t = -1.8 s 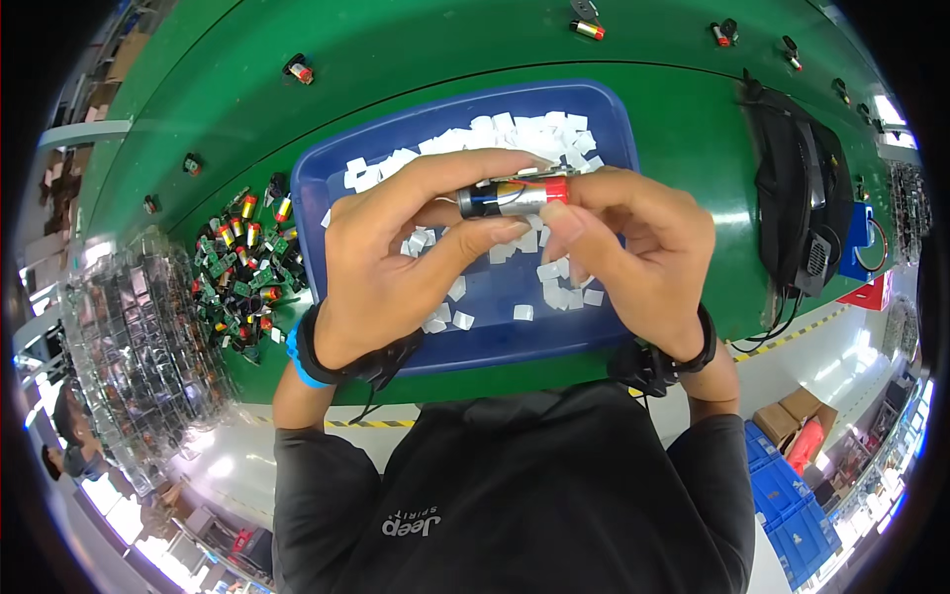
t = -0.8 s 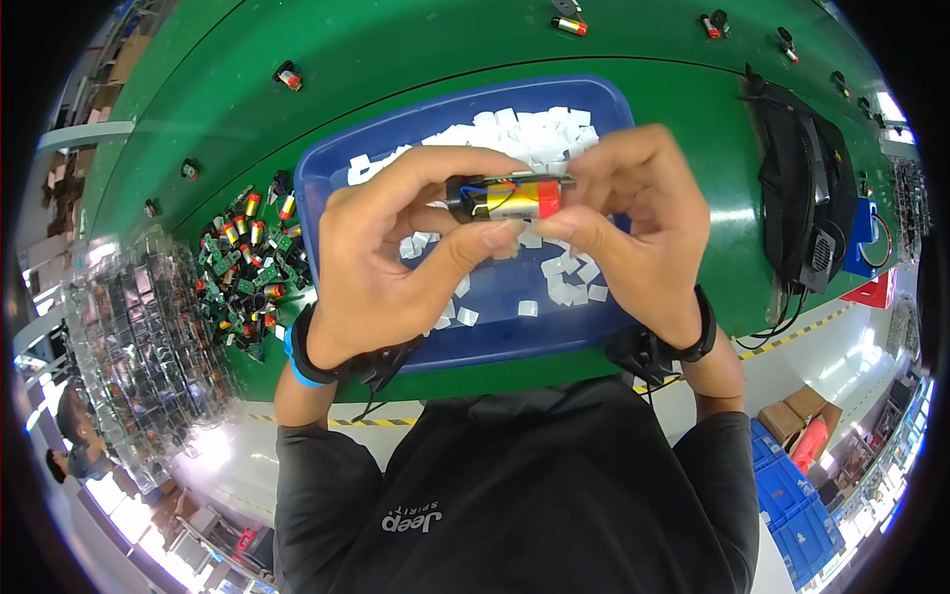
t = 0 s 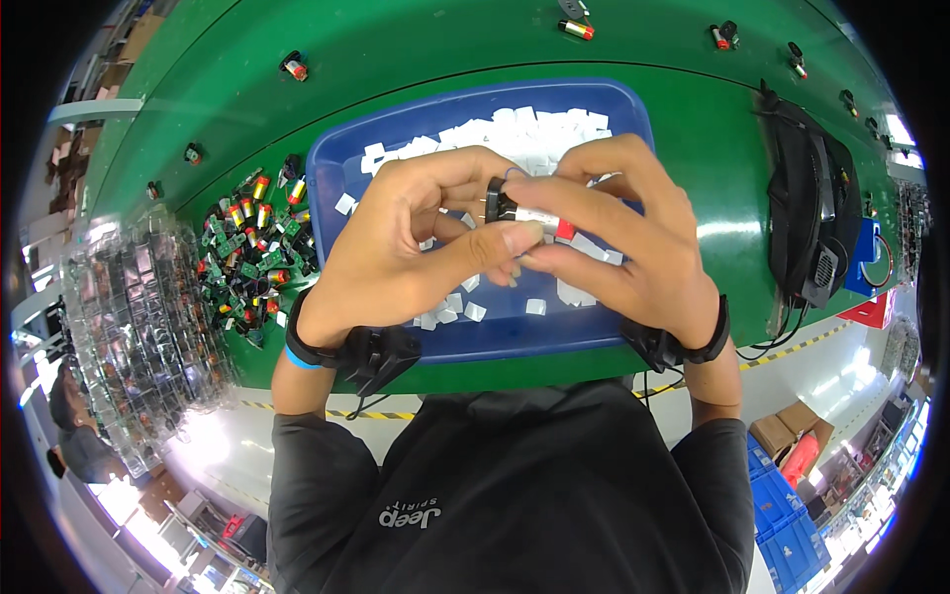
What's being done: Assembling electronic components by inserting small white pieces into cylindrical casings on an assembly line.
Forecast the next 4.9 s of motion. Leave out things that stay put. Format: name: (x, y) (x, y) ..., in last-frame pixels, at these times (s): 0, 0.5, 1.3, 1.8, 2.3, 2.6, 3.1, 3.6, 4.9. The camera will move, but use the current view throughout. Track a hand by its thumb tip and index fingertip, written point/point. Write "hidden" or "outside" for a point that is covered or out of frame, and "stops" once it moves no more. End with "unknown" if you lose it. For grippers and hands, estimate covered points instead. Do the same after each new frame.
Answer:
battery and circuit board assembly: (531, 217) (475, 35) (331, 60) stops
battery and circuit board assembly: (576, 24) (576, 24) (535, 138) (521, 181) (541, 160) (519, 155) (529, 180) (526, 182) (525, 189)
left hand: (534, 227)/(540, 198) (493, 28)/(470, 39) (528, 160)/(550, 86) (508, 209)/(538, 175) (460, 154)/(480, 114) (514, 188)/(530, 161) (521, 227)/(515, 186) (504, 182)/(506, 176) (524, 205)/(546, 157)
right hand: (536, 249)/(520, 190) (548, 206)/(544, 131) (598, 152)/(617, 113) (568, 207)/(557, 194) (584, 197)/(583, 185) (565, 210)/(573, 179) (558, 198)/(574, 177) (561, 194)/(552, 139) (556, 232)/(564, 206)

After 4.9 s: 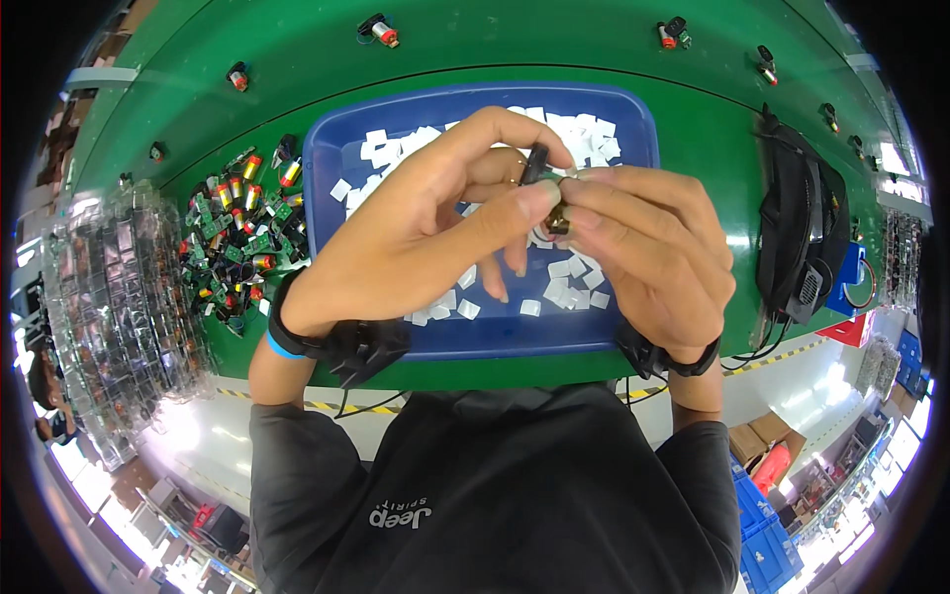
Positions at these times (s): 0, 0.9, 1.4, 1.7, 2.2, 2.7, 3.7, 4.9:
battery and circuit board assembly: (551, 193) (531, 194) (568, 164) (601, 186) (545, 142) (353, 23) stops
battery and circuit board assembly: hidden hidden hidden hidden hidden hidden (589, 137) (590, 169)
left hand: (540, 207)/(561, 161) (543, 228)/(564, 184) (566, 201)/(579, 159) (563, 221)/(568, 153) (530, 166)/(534, 132) (286, 130)/(286, 92) (552, 194)/(557, 83) (556, 194)/(578, 120)
right hand: (564, 236)/(581, 213) (584, 216)/(584, 196) (605, 236)/(636, 192) (583, 226)/(594, 209) (570, 201)/(595, 162) (576, 210)/(584, 174) (585, 212)/(590, 185) (616, 177)/(635, 164)

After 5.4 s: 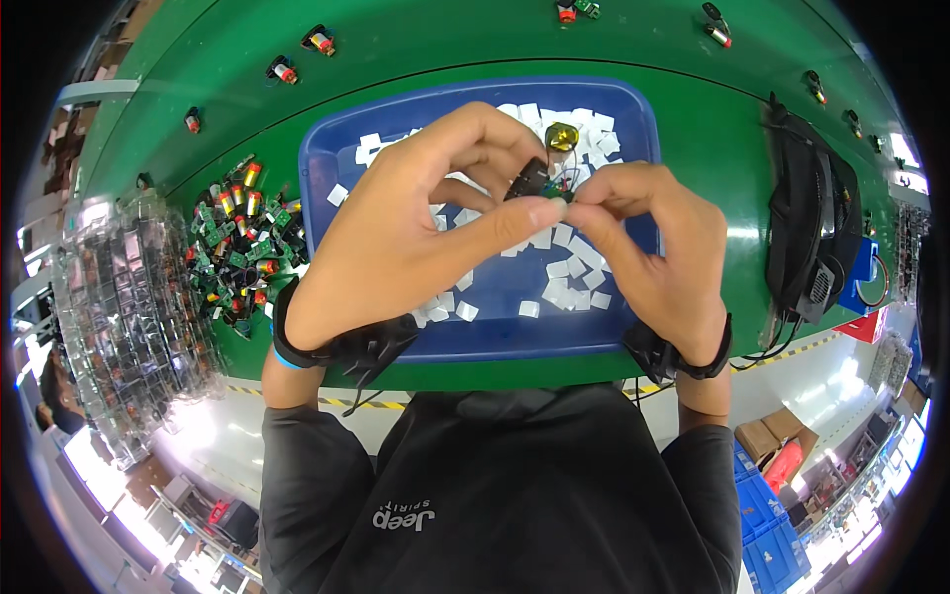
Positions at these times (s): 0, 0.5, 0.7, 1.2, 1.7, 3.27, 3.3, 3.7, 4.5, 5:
battery and circuit board assembly: (548, 172) (541, 201) (543, 209) (549, 205) (524, 211) (544, 162) (544, 166) (559, 168) (558, 192) (501, 69)
left hand: (533, 210)/(539, 146) (522, 202)/(525, 185) (515, 217)/(519, 191) (514, 234)/(533, 175) (509, 217)/(540, 183) (543, 194)/(543, 139) (544, 194)/(545, 136) (540, 199)/(546, 130) (549, 216)/(549, 160) (527, 75)/(496, 84)
right hand: (574, 213)/(591, 191) (577, 215)/(568, 161) (572, 232)/(562, 172) (584, 221)/(573, 186) (552, 245)/(568, 219) (594, 229)/(621, 198) (587, 233)/(609, 203) (587, 189)/(579, 181) (574, 199)/(582, 161) (564, 205)/(565, 144)

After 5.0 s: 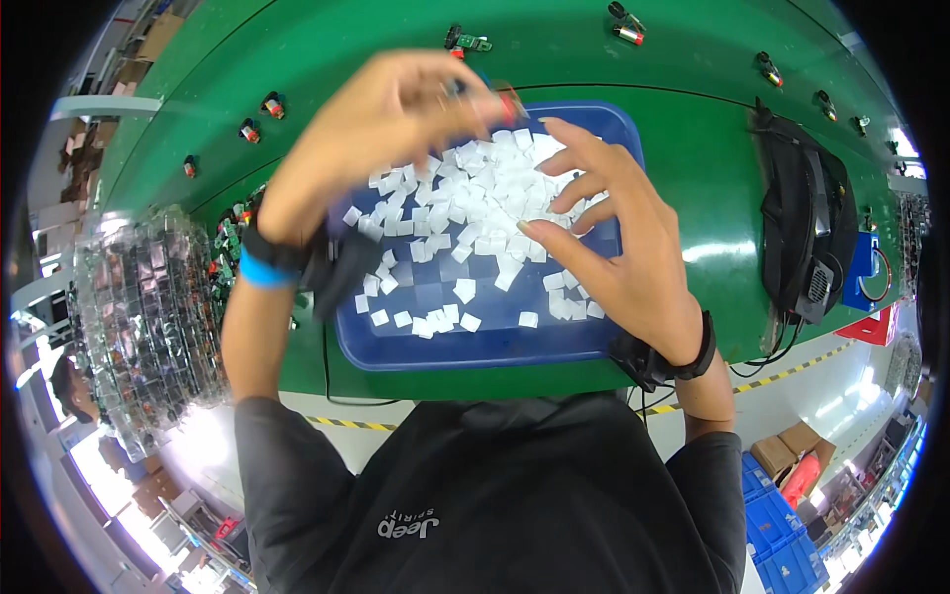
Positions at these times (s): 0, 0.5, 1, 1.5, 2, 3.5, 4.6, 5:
battery and circuit board assembly: (482, 101) (390, 99) (287, 112) stops
battery and circuit board assembly: (465, 42) (476, 40) (515, 177) (516, 174) (509, 182) (541, 215) (516, 244) (511, 250)
left hand: (506, 104)/(486, 114) (473, 48)/(470, 24) (495, 206)/(526, 149) (488, 220)/(518, 213) (488, 197)/(499, 165) (516, 219)/(523, 197) (511, 256)/(522, 217) (520, 275)/(542, 246)
right hand: (545, 220)/(538, 163) (550, 223)/(540, 181) (546, 238)/(542, 205) (551, 229)/(571, 199) (560, 212)/(569, 199) (557, 230)/(560, 203) (550, 275)/(557, 254) (552, 278)/(552, 265)

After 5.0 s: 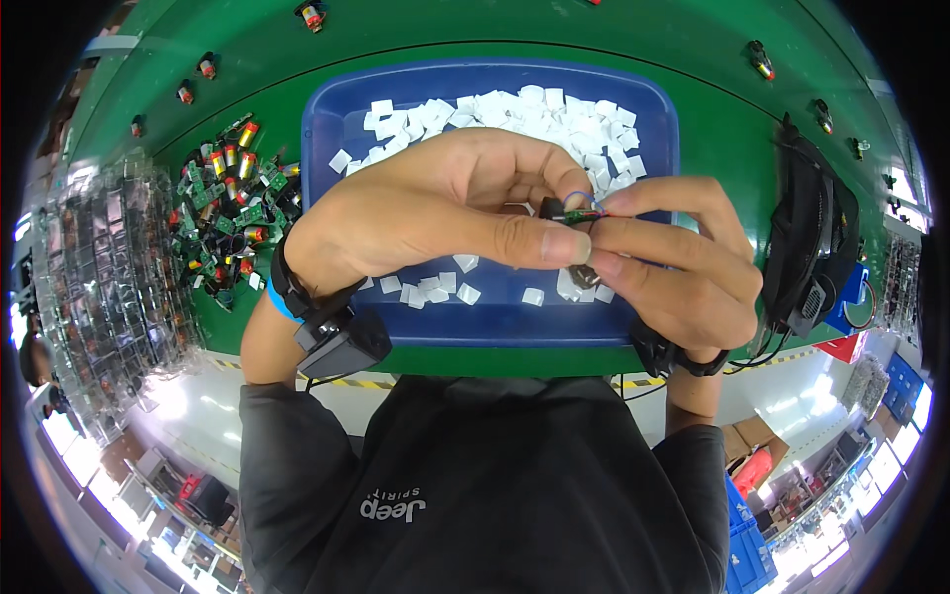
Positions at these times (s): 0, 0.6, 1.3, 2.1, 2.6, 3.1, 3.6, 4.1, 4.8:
battery and circuit board assembly: (576, 235) (552, 195) (546, 184) (636, 167) (638, 196) (620, 194) (621, 188) (517, 63) outside
battery and circuit board assembly: (689, 6) (689, 6) (689, 6) (689, 6) (689, 6) (689, 6) (689, 6) (689, 6) (615, 68)
left hand: (567, 260)/(585, 226) (539, 215)/(576, 180) (551, 209)/(585, 166) (578, 189)/(594, 127) (575, 207)/(598, 147) (584, 217)/(598, 172) (590, 207)/(601, 165) (517, 69)/(507, 66) (584, 80)/(606, 27)
right hand: (587, 263)/(598, 252) (594, 224)/(596, 209) (606, 196)/(608, 177) (619, 250)/(664, 202) (612, 221)/(615, 198) (592, 224)/(614, 193) (588, 212)/(623, 181) (590, 193)/(600, 130) (646, 148)/(675, 109)

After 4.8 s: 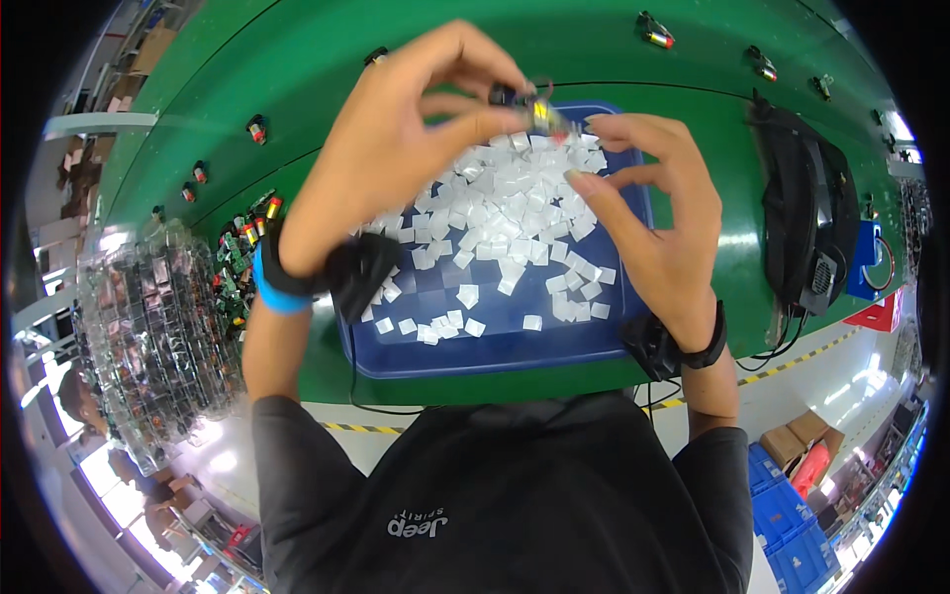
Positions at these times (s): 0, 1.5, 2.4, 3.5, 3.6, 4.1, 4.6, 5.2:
battery and circuit board assembly: (534, 111) (533, 184) (509, 168) (551, 210) (549, 211) (519, 220) (521, 209) (522, 203)
left hand: (519, 127)/(528, 75) (513, 216)/(517, 183) (504, 200)/(506, 170) (533, 250)/(544, 198) (528, 245)/(540, 195) (501, 236)/(533, 204) (510, 215)/(542, 179) (537, 235)/(544, 187)
right hand: (587, 171)/(600, 129) (553, 210)/(562, 180) (593, 183)/(591, 157) (572, 217)/(569, 184) (574, 217)/(573, 194) (550, 249)/(548, 220) (557, 227)/(558, 214) (575, 219)/(563, 202)

